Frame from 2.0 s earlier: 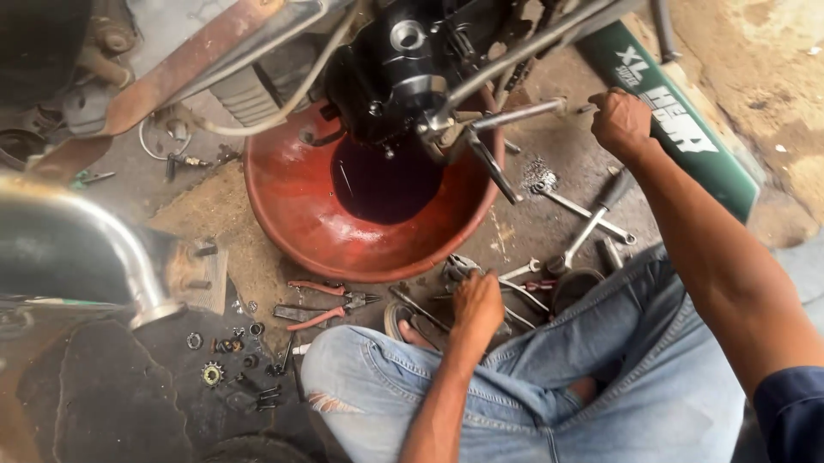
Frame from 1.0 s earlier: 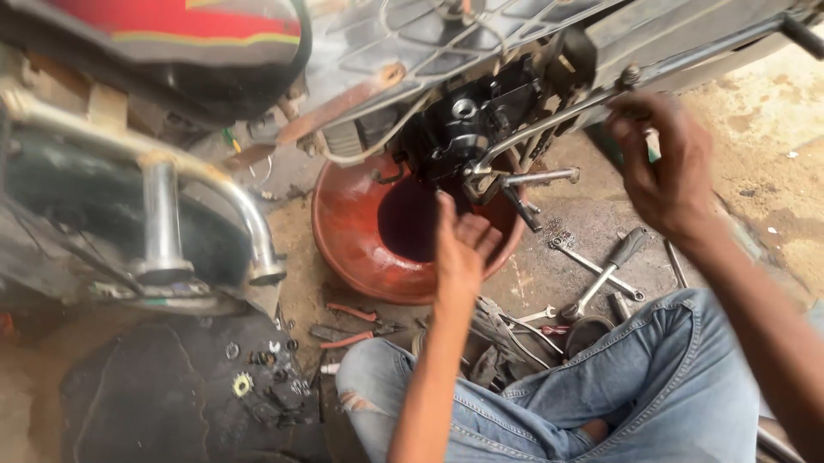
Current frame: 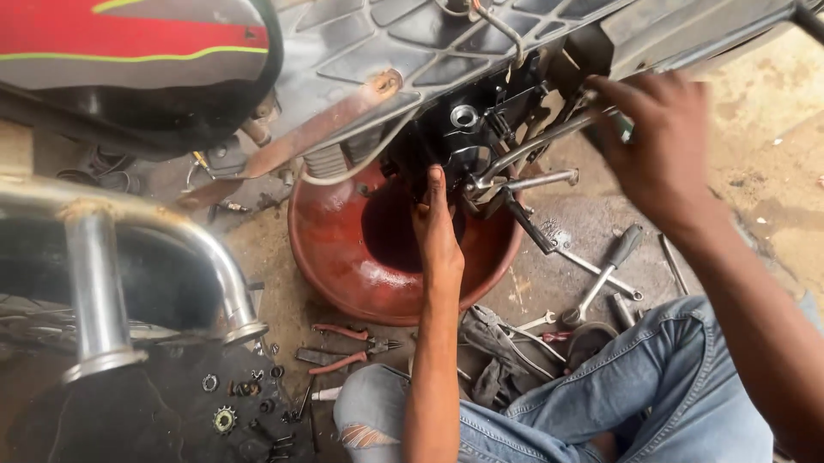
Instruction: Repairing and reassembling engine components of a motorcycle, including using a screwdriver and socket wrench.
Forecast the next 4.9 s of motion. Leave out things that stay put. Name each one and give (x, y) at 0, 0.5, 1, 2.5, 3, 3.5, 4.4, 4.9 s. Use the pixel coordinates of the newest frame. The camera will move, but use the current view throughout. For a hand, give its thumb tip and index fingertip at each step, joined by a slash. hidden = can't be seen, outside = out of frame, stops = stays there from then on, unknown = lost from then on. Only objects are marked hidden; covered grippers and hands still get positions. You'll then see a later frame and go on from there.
grey cloth rag: (497, 379) (497, 379) (497, 379) (497, 379) (461, 331) (510, 350) (479, 290) (439, 268)
left hand: (437, 177)/(442, 170) (443, 182)/(453, 171) (447, 180)/(458, 183) (437, 207)/(441, 192) (502, 338)/(483, 317) (495, 318)/(483, 324) (466, 266)/(476, 266) (423, 246)/(429, 246)
right hand: (614, 102)/(617, 75) (556, 114)/(570, 106) (576, 120)/(585, 120) (534, 117)/(556, 100) unknown

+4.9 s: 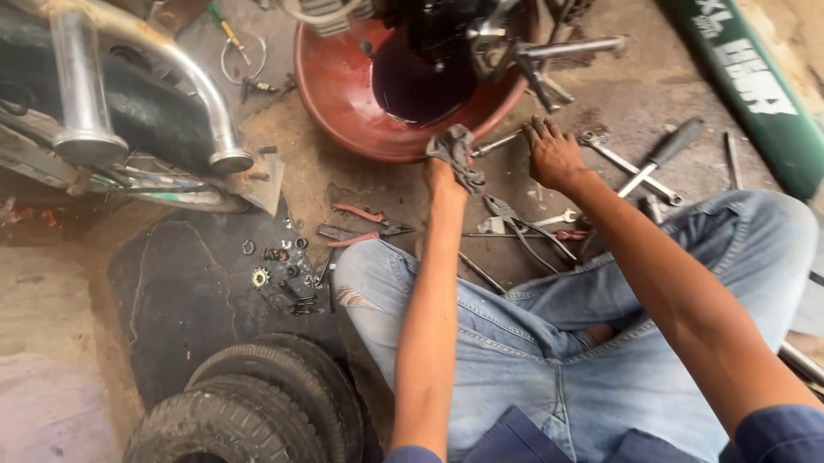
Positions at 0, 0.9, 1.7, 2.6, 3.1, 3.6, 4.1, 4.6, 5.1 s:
grey cloth rag: (456, 154) (514, 222) stops
steel socket with extension bar: (498, 143) outside outside outside outside (540, 154) (553, 167) stops
left hand: (445, 134)/(452, 134) (561, 187)/(553, 167) outside outside outside outside outside outside outside
right hand: (534, 156)/(528, 123) (729, 49)/(739, 4) outside outside (646, 7)/outside (565, 151)/(563, 142) (607, 116)/(599, 113) (606, 109)/(614, 106) outside

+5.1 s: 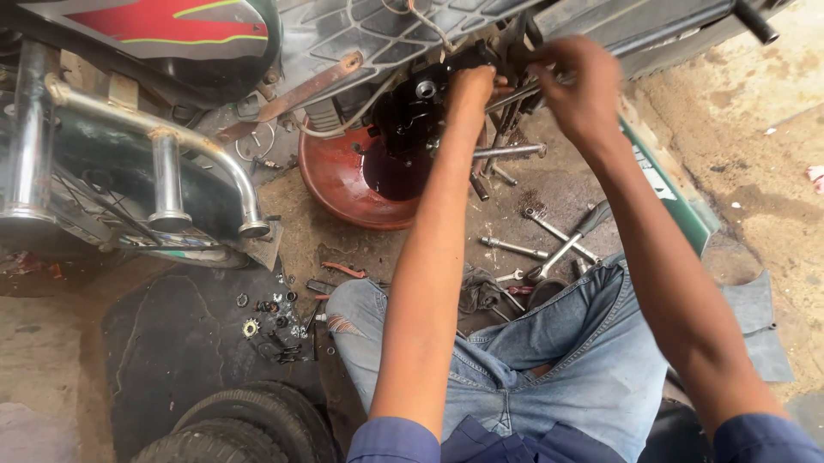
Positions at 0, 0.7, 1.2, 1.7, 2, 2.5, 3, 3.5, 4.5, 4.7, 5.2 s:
left hand: (495, 65)/(500, 80) (498, 63)/(499, 77) (486, 71)/(492, 74) (486, 80)/(496, 93) (481, 95)/(478, 96) (477, 96)/(474, 94) (490, 74)/(480, 80) (484, 69)/(482, 78) (494, 66)/(484, 79) (499, 64)/(493, 73) (484, 73)/(486, 78)
right hand: (544, 64)/(540, 52) (513, 58)/(505, 53) (511, 61)/(502, 57) (507, 65)/(499, 61) (495, 78)/(492, 75) (485, 71)/(503, 76) (491, 89)/(503, 86) (500, 73)/(502, 76) (496, 76)/(507, 84) (500, 78)/(510, 81) (490, 85)/(503, 83)

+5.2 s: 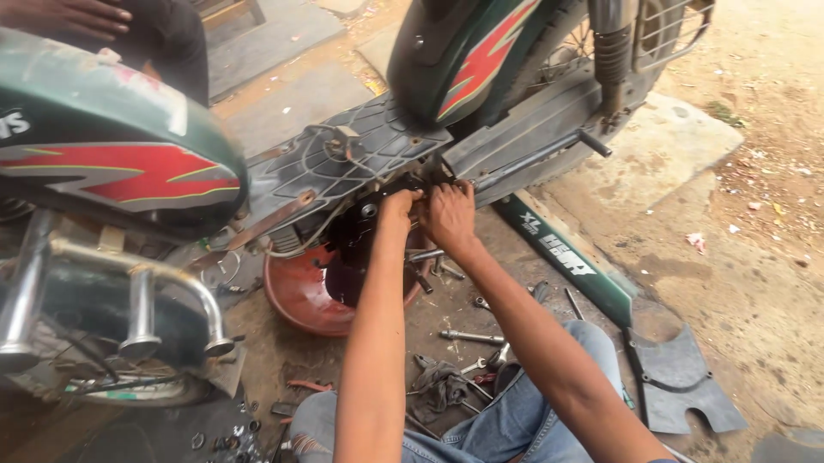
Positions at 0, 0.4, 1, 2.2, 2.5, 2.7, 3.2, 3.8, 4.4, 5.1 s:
left hand: (422, 189)/(424, 192) (419, 194)/(419, 196) (415, 199)/(414, 203) (411, 199)/(411, 204) (410, 199)/(409, 202) (406, 198)/(404, 206) (408, 198)/(404, 205) (408, 195)/(407, 199) (409, 179)/(406, 180) (400, 185)/(405, 188)
right hand: (423, 200)/(434, 197) (423, 199)/(432, 199) (414, 213)/(430, 207) (409, 217)/(424, 216) (410, 218)/(425, 217) (407, 220)/(423, 219) (405, 220)/(424, 218) (409, 219)/(421, 211) (449, 346)/(446, 343) (440, 362)/(440, 358)

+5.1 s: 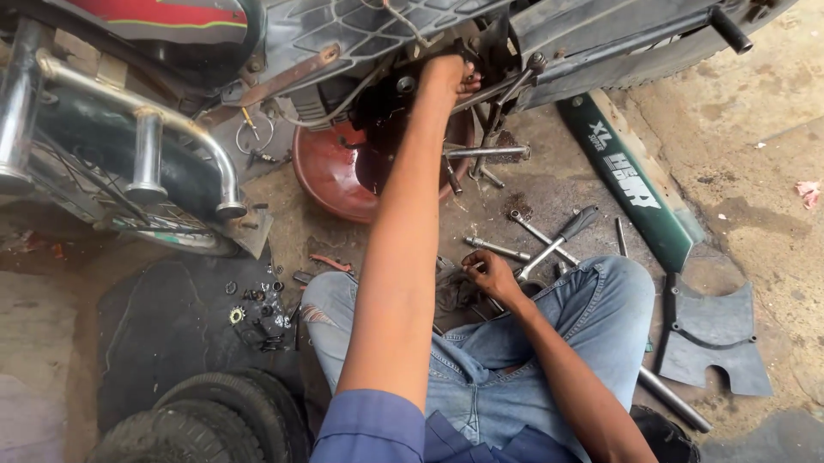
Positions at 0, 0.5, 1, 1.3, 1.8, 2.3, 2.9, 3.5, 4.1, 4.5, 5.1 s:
grey cloth rag: (453, 288) (451, 289) (451, 259) (455, 235) (442, 294) (426, 273) stops
steel socket with extension bar: (497, 248) (497, 248) (497, 248) (497, 248) (475, 239) (480, 236) (563, 206) (469, 62) (458, 51) (481, 90) (469, 94)
ratchet wrench with black handle: (555, 246) (555, 246) (555, 246) (555, 246) (555, 246) (555, 246) (555, 246) (555, 246) (555, 246) (555, 246) (559, 204)
left hand: (468, 67)/(473, 72) (484, 58)/(486, 68) unknown
right hand: (466, 269)/(467, 265) (462, 293)/(464, 278) (468, 259)/(473, 255) (464, 257)/(452, 241) (506, 243)/(507, 237) (500, 246)/(513, 236) (603, 221)/(599, 218) (521, 83)/(530, 73) (519, 70)/(522, 73) (540, 76)/(524, 96) (541, 232)/(536, 228)

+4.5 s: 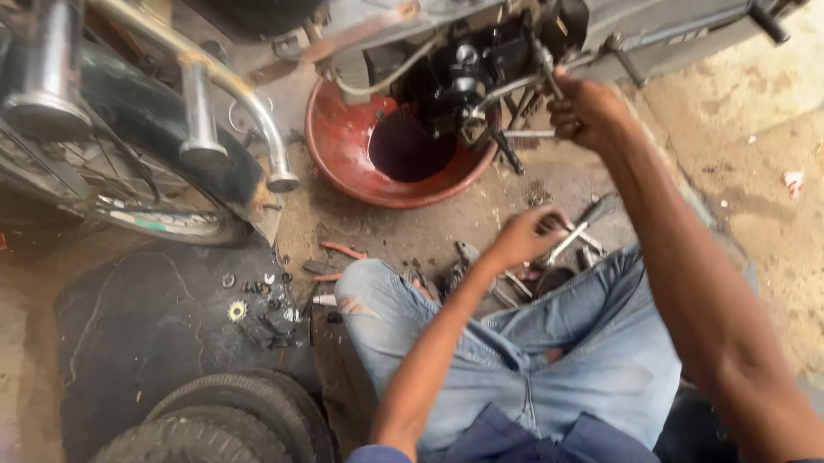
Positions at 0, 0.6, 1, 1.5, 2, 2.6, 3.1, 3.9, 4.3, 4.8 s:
steel socket with extension bar: (548, 75) (548, 77) (548, 78) (548, 78) (548, 78) (548, 78) (546, 61) (537, 67) (529, 68) (535, 72)
ratchet wrench with black handle: (575, 231) (570, 200) (551, 198) (523, 266) (605, 221) (622, 131) (558, 155) (626, 123) (576, 135) (598, 146)
left hand: (563, 230)/(562, 219) (468, 242)/(459, 230) (484, 235)/(476, 210) (486, 263)/(474, 265) (551, 194)/(559, 180) (518, 170)/(527, 143) (513, 174)/(521, 135) (545, 77)/(556, 85) (537, 75)/(549, 84) (523, 65)/(534, 83)
right hand: (563, 67)/(545, 88) (548, 228)/(541, 225) (536, 205)/(546, 196) (511, 271)/(503, 260) (596, 203)/(558, 210) (570, 150)/(572, 141) (578, 129)/(551, 143) (540, 150)/(561, 121) (543, 137)/(546, 141) (567, 140)/(568, 154)

